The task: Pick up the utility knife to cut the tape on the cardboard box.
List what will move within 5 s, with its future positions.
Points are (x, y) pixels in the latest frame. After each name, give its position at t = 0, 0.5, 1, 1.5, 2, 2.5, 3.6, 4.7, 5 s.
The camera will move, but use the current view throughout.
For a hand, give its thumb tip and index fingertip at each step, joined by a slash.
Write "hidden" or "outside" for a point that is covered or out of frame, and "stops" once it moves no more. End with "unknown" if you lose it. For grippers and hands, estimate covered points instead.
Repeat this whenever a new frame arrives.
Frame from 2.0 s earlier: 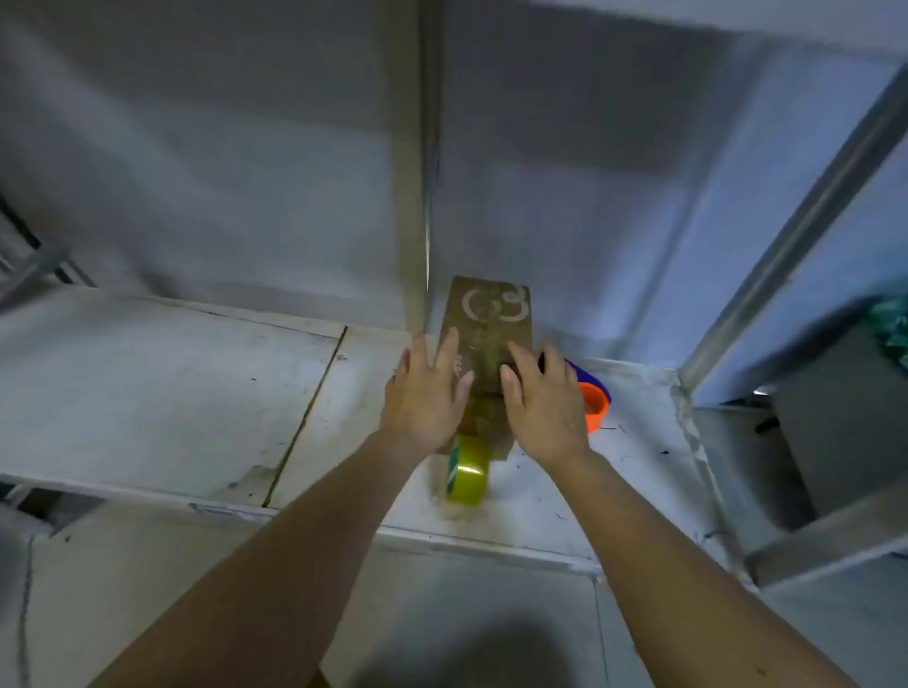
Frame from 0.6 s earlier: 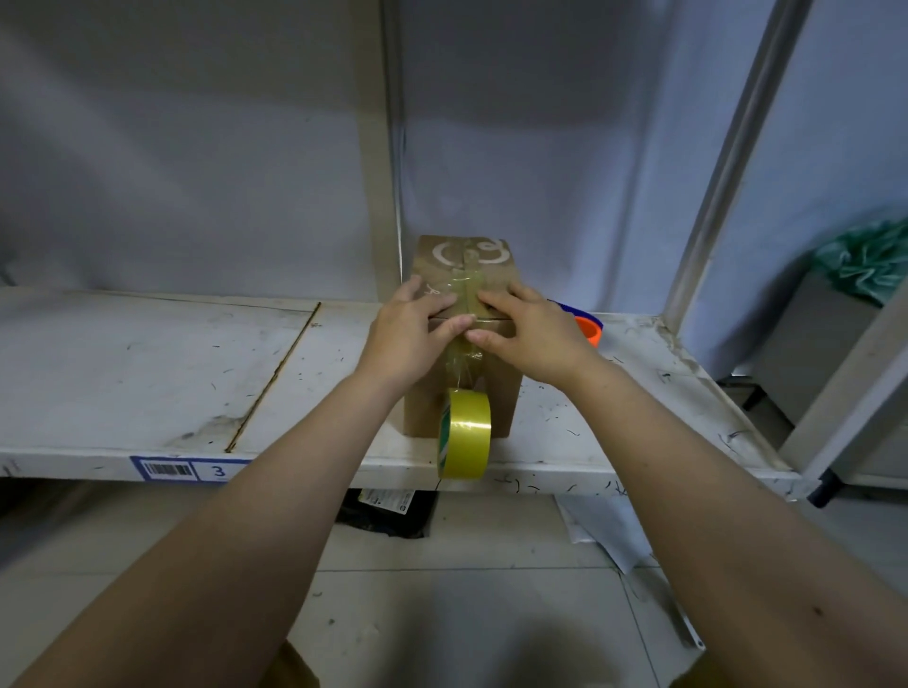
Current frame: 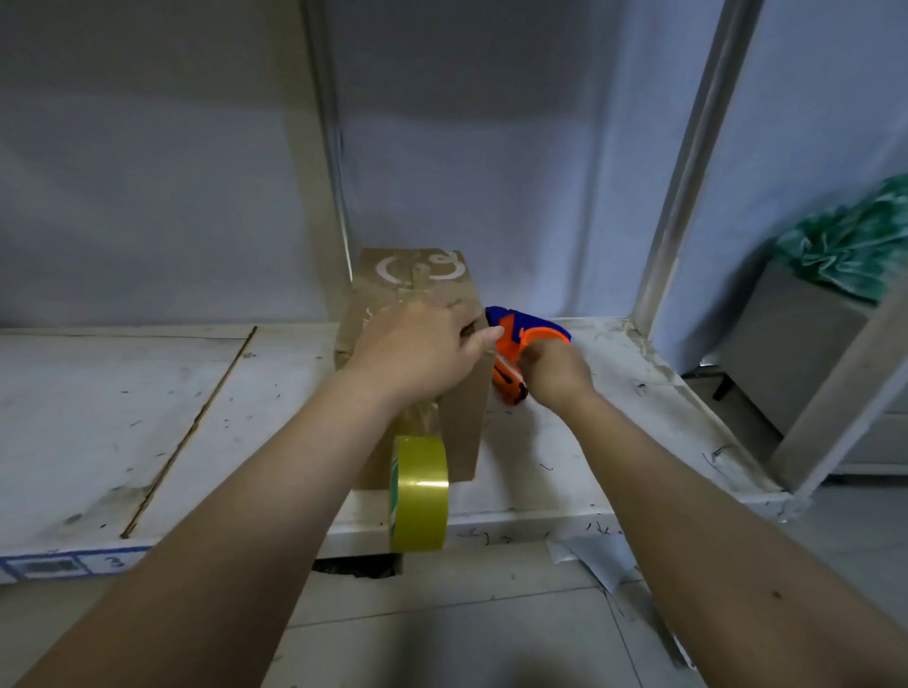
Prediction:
brown cardboard box: (416, 362) (413, 349) (410, 366) (410, 400) stops
yellow tape roll: (418, 492) (418, 492) (418, 492) (423, 472) (422, 471) (419, 482) (413, 482) (405, 503) (405, 502)
orange utility knife: (508, 377) (500, 359) (520, 356) (571, 321) (475, 319) (454, 319) (474, 413) (536, 420) (520, 438)
left hand: (498, 324)/(478, 317) (492, 323)/(479, 301) (487, 325)/(474, 316) (392, 413)/(379, 424) (441, 447)/(428, 437) (442, 454)/(425, 439) (441, 443)/(421, 431) (433, 456)/(417, 440) (434, 454)/(419, 437)
right hand: (527, 359)/(528, 379) (505, 366)/(503, 359) (514, 372)/(514, 365) (564, 335)/(548, 333) (484, 333)/(480, 328) (475, 331)/(474, 339) (497, 413)/(492, 382) (545, 419)/(540, 441) (526, 439)/(531, 455)

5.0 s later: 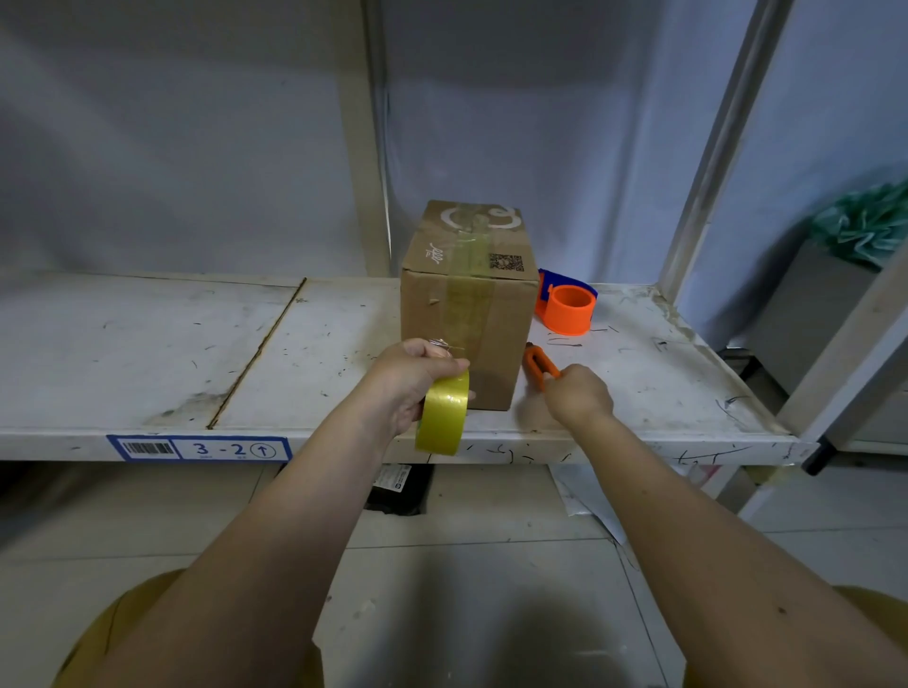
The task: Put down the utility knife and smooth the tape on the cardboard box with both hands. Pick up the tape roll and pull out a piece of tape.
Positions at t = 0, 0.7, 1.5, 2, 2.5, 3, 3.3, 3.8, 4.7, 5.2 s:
brown cardboard box: (470, 299) (460, 302) (459, 296) (462, 296) (460, 296) (459, 296) (461, 298) (453, 276) (460, 266) (460, 266)
yellow tape roll: (443, 410) (442, 413) (295, 387) (300, 373) (300, 373) (300, 373) (300, 373) (300, 373) (300, 373) (280, 392)
orange utility knife: (543, 372) (542, 382) (539, 401) stops
left hand: (471, 368)/(457, 356) (470, 370)/(452, 362) (353, 388)/(346, 370) (404, 277)/(380, 259) (457, 326)/(441, 257) (452, 321)/(441, 258) (437, 340)/(443, 252) (447, 296)/(429, 242) (361, 302)/(343, 293) (349, 389)/(336, 352)
right hand: (549, 376)/(552, 392) (461, 304)/(473, 266) (463, 298)/(474, 259) (467, 295)/(476, 259) (463, 331)/(474, 265) (459, 302)/(470, 265) (475, 343)/(477, 263) (467, 302)/(478, 243) (475, 293)/(492, 241) (459, 330)/(468, 298)

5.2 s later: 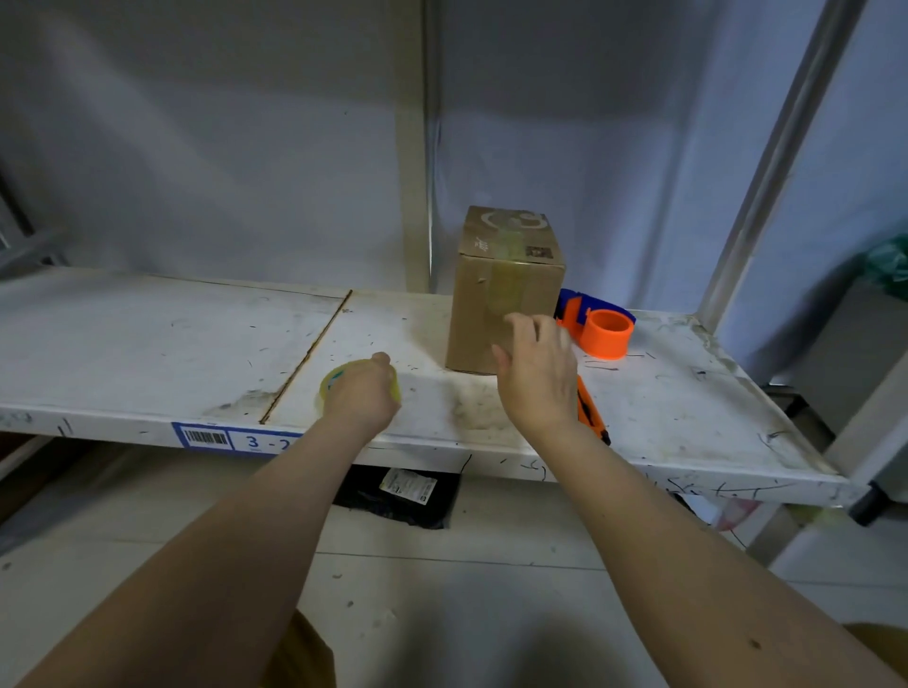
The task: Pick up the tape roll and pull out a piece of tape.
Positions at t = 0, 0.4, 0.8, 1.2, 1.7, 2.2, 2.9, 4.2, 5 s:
yellow tape roll: (345, 387) (437, 369) (473, 360) (482, 358) (500, 358) (514, 364) (493, 379) (508, 383) (510, 380)
left hand: (391, 395)/(381, 360) (454, 354)/(427, 321) (493, 352)/(467, 311) (497, 355)/(472, 304) (507, 374)/(489, 305) (518, 377)/(498, 311) (507, 370)/(478, 326) (497, 306)/(503, 319) (499, 299)/(510, 316)
right hand: (501, 345)/(511, 315) (490, 334)/(493, 325) (501, 309)/(492, 310) (511, 303)/(508, 294) (519, 304)/(507, 308) (519, 306)/(514, 319) (491, 307)/(495, 314) (525, 315)/(519, 311) (513, 310)/(511, 308)

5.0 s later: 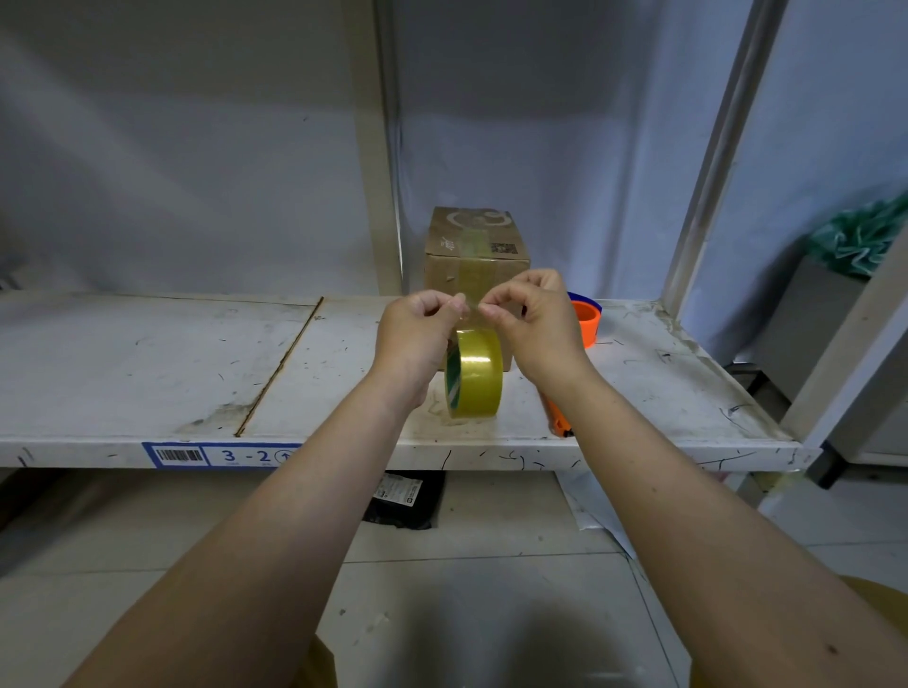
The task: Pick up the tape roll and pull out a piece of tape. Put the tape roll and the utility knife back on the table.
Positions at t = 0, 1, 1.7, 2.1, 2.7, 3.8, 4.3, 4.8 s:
yellow tape roll: (474, 372) (493, 373) (518, 351) (594, 339) (628, 323) stops
orange utility knife: (555, 410) (555, 410) (555, 410) (555, 410) (555, 410) (556, 379) (565, 351) (562, 352)
left hand: (465, 296)/(476, 311) (481, 304)/(476, 314) (502, 299)/(498, 308) (551, 309)/(546, 303) (567, 336)/(565, 328) (528, 377)/(538, 363) (556, 359)/(572, 344) (553, 358)/(578, 351)
right hand: (479, 305)/(478, 304) (485, 304)/(486, 305) (511, 350)/(536, 317) (593, 342)/(604, 314) (632, 330)/(624, 314) (546, 389)/(567, 403) (570, 344)/(554, 360) (563, 351)/(547, 359)

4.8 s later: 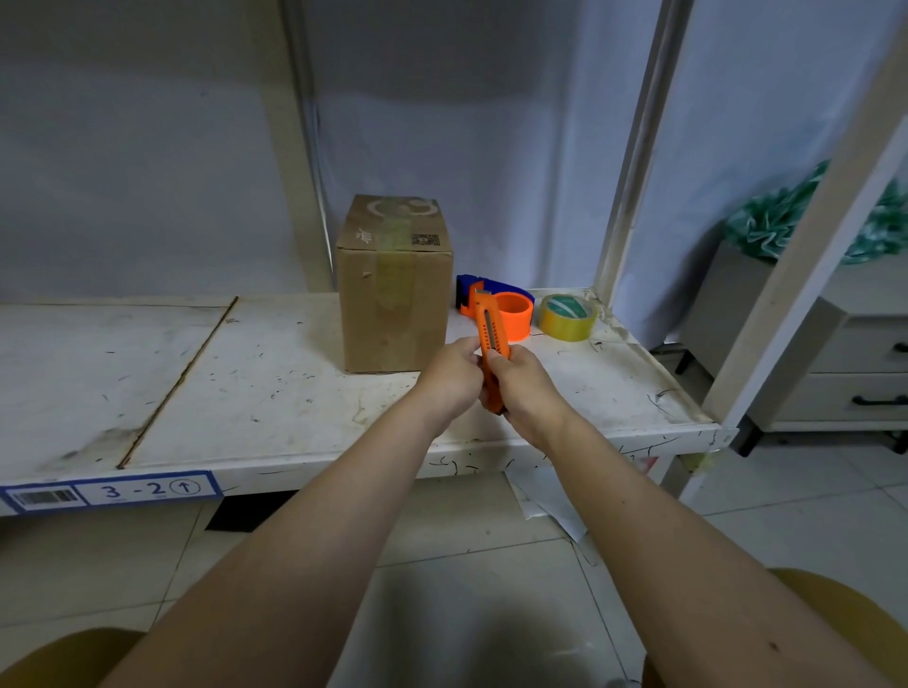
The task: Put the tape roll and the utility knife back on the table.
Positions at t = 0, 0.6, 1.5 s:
orange utility knife: (491, 349) (493, 354) (474, 330)
left hand: (479, 357)/(506, 348) (477, 361)/(496, 341) (466, 349)/(479, 337)
right hand: (491, 348)/(475, 357) (495, 346)/(478, 352) (477, 338)/(473, 330)

